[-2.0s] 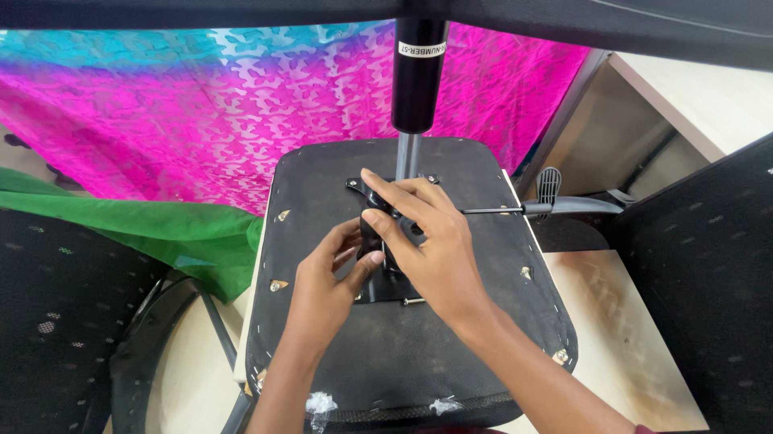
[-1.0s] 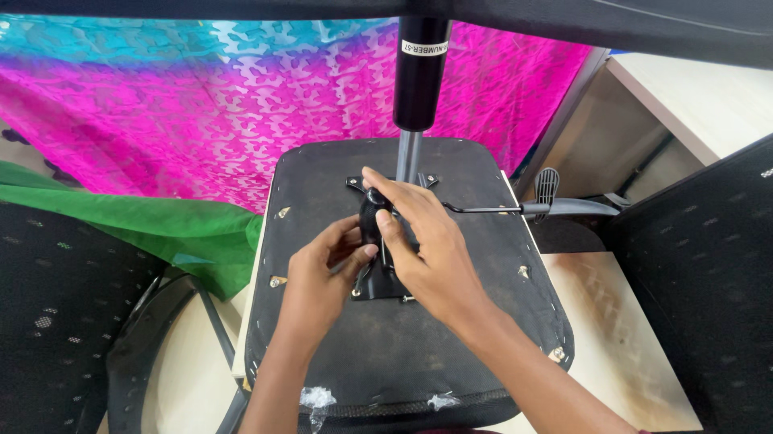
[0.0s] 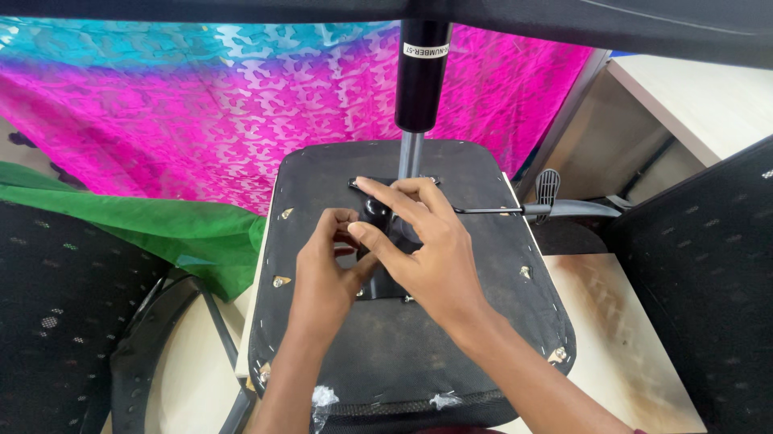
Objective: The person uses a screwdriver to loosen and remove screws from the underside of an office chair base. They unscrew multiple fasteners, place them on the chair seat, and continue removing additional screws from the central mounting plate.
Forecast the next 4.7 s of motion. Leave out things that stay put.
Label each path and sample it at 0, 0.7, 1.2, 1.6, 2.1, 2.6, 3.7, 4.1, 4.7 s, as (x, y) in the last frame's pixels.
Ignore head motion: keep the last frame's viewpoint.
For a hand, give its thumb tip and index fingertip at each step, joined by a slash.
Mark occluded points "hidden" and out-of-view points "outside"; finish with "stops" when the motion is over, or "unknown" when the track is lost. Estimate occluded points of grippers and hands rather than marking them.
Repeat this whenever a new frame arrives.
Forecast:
left hand: (380, 253)/(355, 224) (385, 247)/(373, 211) (387, 250)/(373, 210) (390, 243)/(378, 208) (388, 243)/(374, 209) (382, 248)/(363, 219) (388, 241)/(373, 210) (387, 241)/(372, 211) (387, 248)/(364, 219)
right hand: (360, 232)/(367, 181) (377, 214)/(370, 164) (380, 215)/(369, 171) (379, 214)/(377, 163) (385, 211)/(379, 170) (373, 217)/(374, 175) (384, 213)/(380, 158) (382, 209)/(375, 156) (373, 224)/(376, 185)

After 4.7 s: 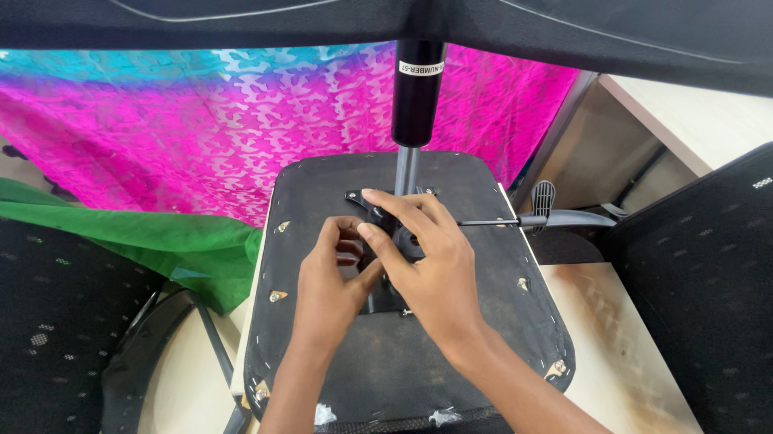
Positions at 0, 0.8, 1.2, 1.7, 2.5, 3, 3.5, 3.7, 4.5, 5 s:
left hand: (384, 259)/(361, 229) (386, 260)/(363, 233) (387, 264)/(365, 223) (392, 257)/(368, 217) (390, 257)/(364, 233) (391, 256)/(367, 219) (392, 256)/(375, 220) (380, 259)/(360, 228) (385, 257)/(372, 225) (382, 262)/(362, 232)
right hand: (370, 235)/(374, 197) (372, 232)/(379, 191) (378, 232)/(382, 188) (377, 233)/(379, 191) (370, 238)/(375, 200) (371, 231)/(369, 187) (377, 224)/(382, 174) (369, 233)/(376, 181) (380, 221)/(379, 179) (373, 231)/(378, 191)

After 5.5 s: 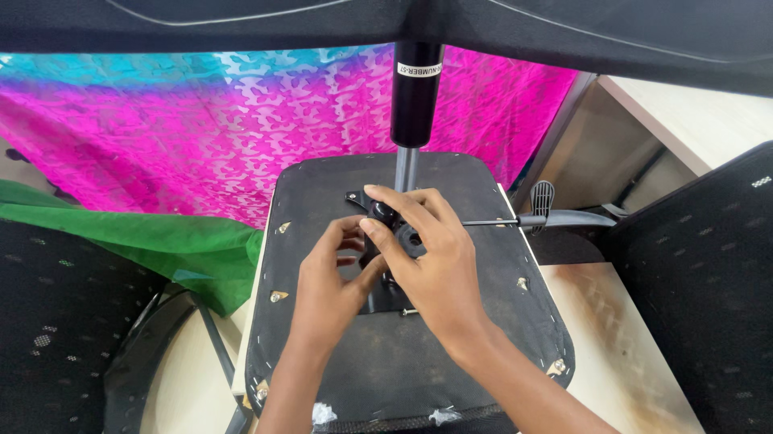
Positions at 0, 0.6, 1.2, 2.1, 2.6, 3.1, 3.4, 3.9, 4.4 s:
right hand: (373, 229)/(374, 192) (379, 223)/(377, 175) (372, 225)/(371, 189) (380, 224)/(378, 180) (386, 215)/(380, 175) (385, 219)/(383, 169) (371, 221)/(367, 181) (381, 219)/(379, 171) (382, 220)/(374, 176)

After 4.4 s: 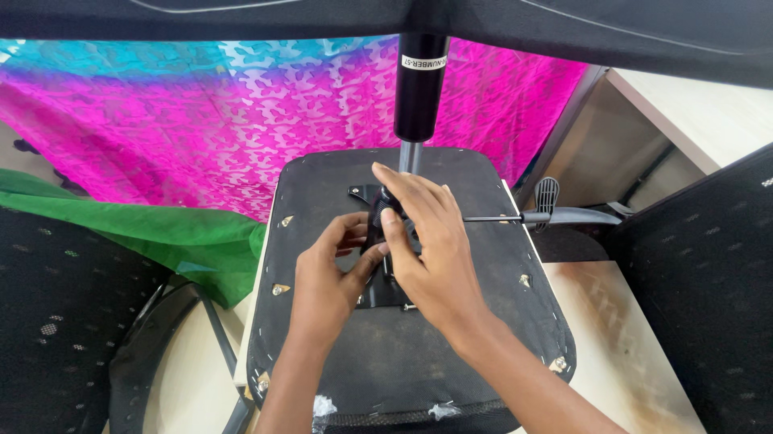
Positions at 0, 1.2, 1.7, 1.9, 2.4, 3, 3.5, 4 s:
left hand: (386, 248)/(368, 217) (387, 248)/(369, 218) (381, 249)/(364, 217) (384, 254)/(365, 217) (386, 249)/(371, 218) (380, 249)/(361, 224) (339, 264)/(343, 268) (364, 303)/(357, 298)
right hand: (385, 215)/(377, 170) (382, 212)/(376, 165) (373, 216)/(370, 175) (367, 213)/(364, 176) (373, 210)/(373, 160) (374, 211)/(370, 167) (363, 219)/(371, 178) (360, 222)/(363, 177)

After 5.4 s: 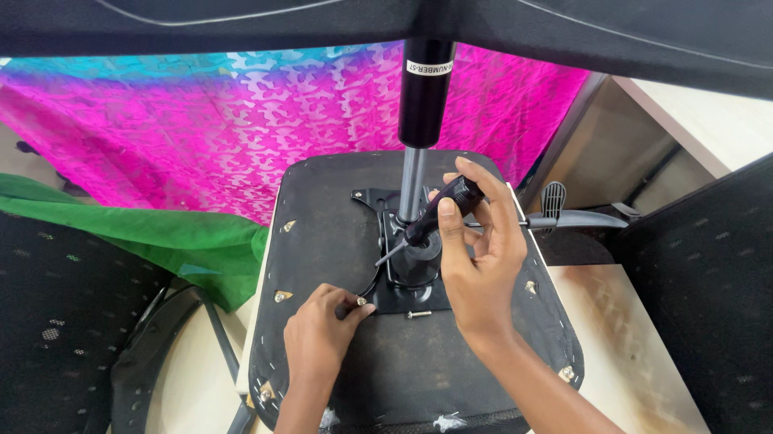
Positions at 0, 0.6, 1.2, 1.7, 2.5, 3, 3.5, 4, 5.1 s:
black-handled screwdriver: (428, 222) (425, 223) (426, 222) (469, 202) (507, 142) (471, 151) (463, 146) (454, 144) (457, 144)
silver screw: (361, 301) (363, 305) (361, 300) (393, 320) (408, 325) stops
left hand: (369, 308)/(354, 306) (377, 309)/(353, 316) (372, 308)/(354, 307) (404, 325)/(397, 316) (406, 316)/(392, 296) (401, 313)/(392, 297) (399, 301)/(385, 282) (454, 255)/(439, 228) (448, 252)/(437, 231)
right hand: (444, 203)/(458, 166) (441, 207)/(455, 170) (443, 206)/(457, 168) (503, 175)/(529, 138) (523, 114)/(547, 92) (472, 128)/(485, 112) (465, 115)/(472, 98) (459, 109)/(462, 80) (463, 105)/(471, 80)

